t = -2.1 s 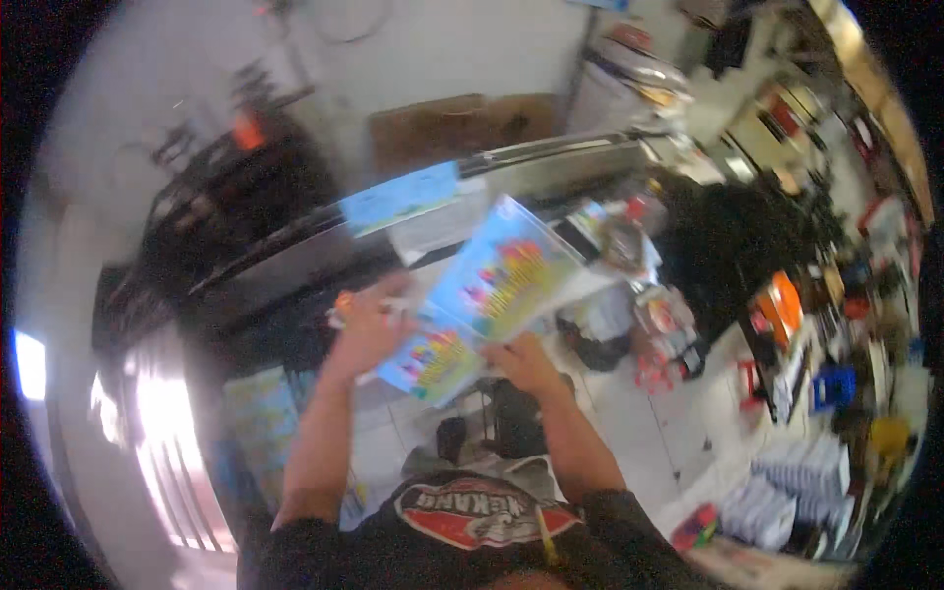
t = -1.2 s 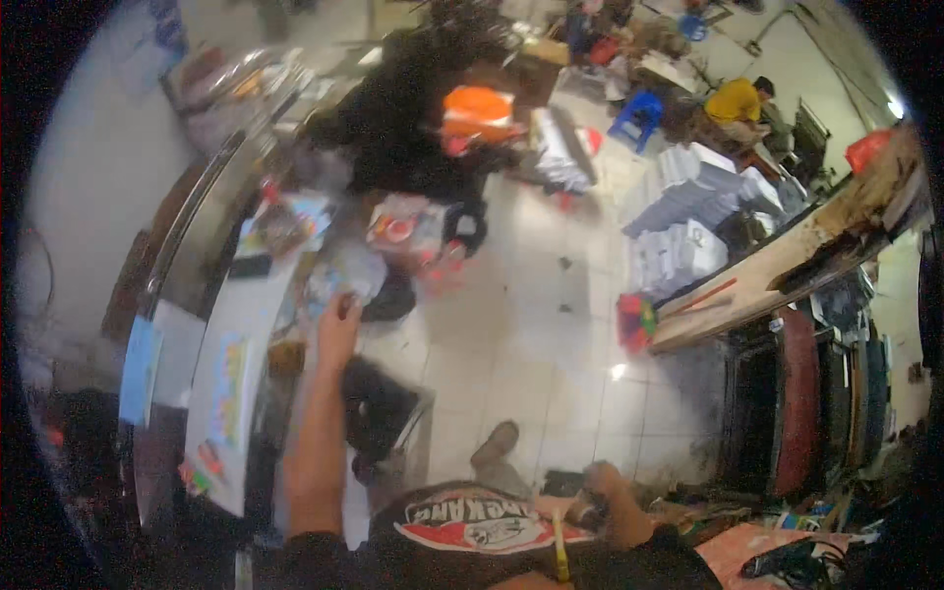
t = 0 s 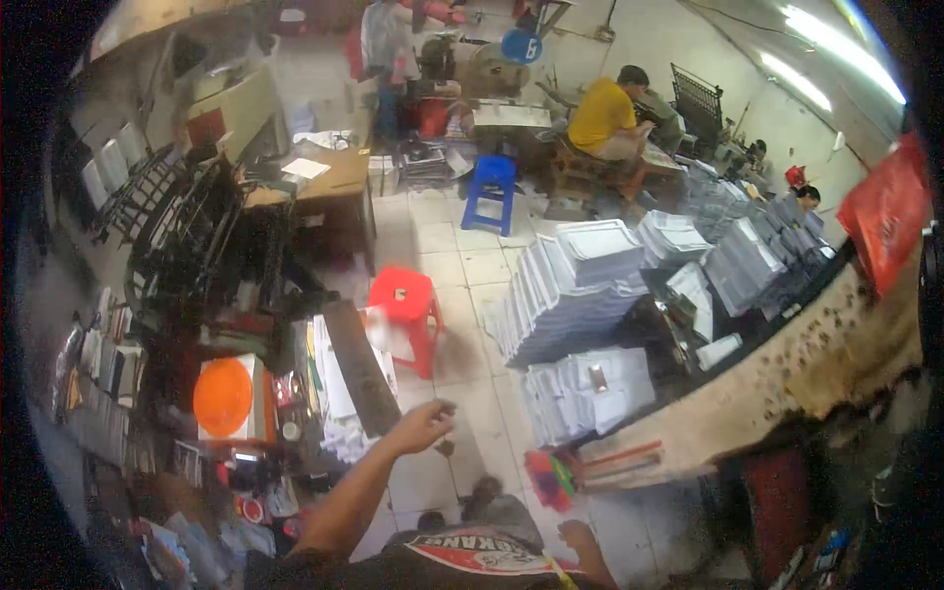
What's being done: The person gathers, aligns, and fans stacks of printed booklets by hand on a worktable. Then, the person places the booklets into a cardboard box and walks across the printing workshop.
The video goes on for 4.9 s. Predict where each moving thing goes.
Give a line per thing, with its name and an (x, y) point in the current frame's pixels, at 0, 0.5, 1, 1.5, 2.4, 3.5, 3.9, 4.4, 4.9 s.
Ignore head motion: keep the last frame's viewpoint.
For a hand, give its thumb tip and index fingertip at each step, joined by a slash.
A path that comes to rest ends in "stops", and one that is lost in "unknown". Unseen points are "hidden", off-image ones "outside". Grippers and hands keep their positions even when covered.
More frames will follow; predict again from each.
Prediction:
left hand: (455, 424)/(453, 408) (421, 344)/(415, 339) (436, 246)/(434, 249) (502, 171)/(499, 172) (582, 196)/(580, 198) (668, 210)/(668, 212) (709, 203)/(706, 206) (740, 212)/(738, 215) (770, 212)/(770, 215)
right hand: (560, 536)/(559, 529) (568, 353)/(573, 353) (523, 213)/(526, 216) (551, 216)/(553, 230) (643, 228)/(642, 234) (722, 249)/(722, 252) (724, 260)/(723, 261) (755, 229)/(754, 234) (757, 247)/(756, 252)

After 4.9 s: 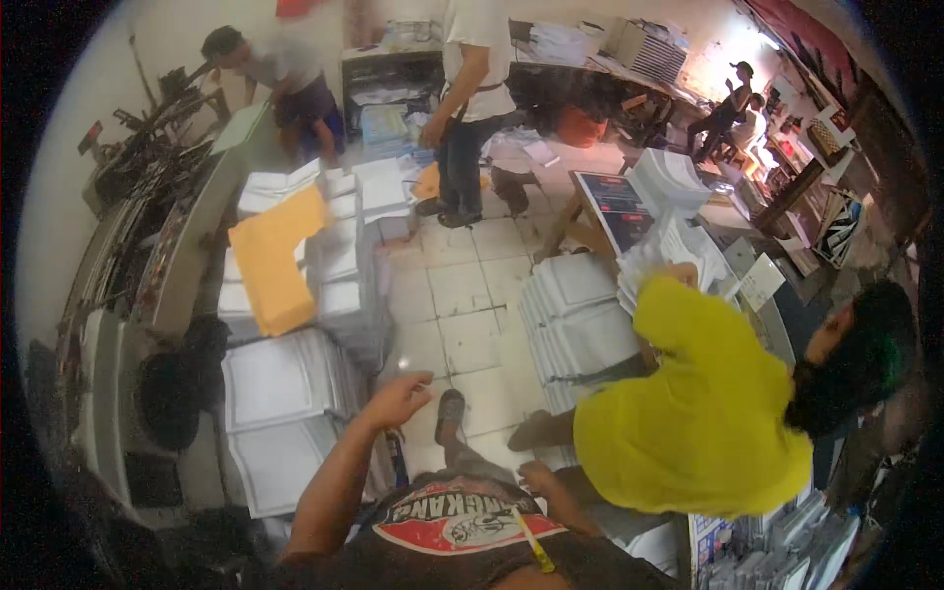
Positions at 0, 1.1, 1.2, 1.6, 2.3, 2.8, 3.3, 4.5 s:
left hand: (429, 395)/(425, 378) (428, 224)/(422, 228) (428, 219)/(420, 226) (427, 201)/(417, 209) (404, 197)/(394, 202) (414, 226)/(409, 232) (400, 231)/(395, 240) (408, 189)/(403, 196)
right hand: (515, 471)/(517, 468) (481, 69)/(488, 50) (482, 63)/(488, 46) (494, 47)/(493, 34) (475, 85)/(470, 83) (535, 208)/(539, 211) (506, 184)/(506, 184) (483, 137)/(485, 141)

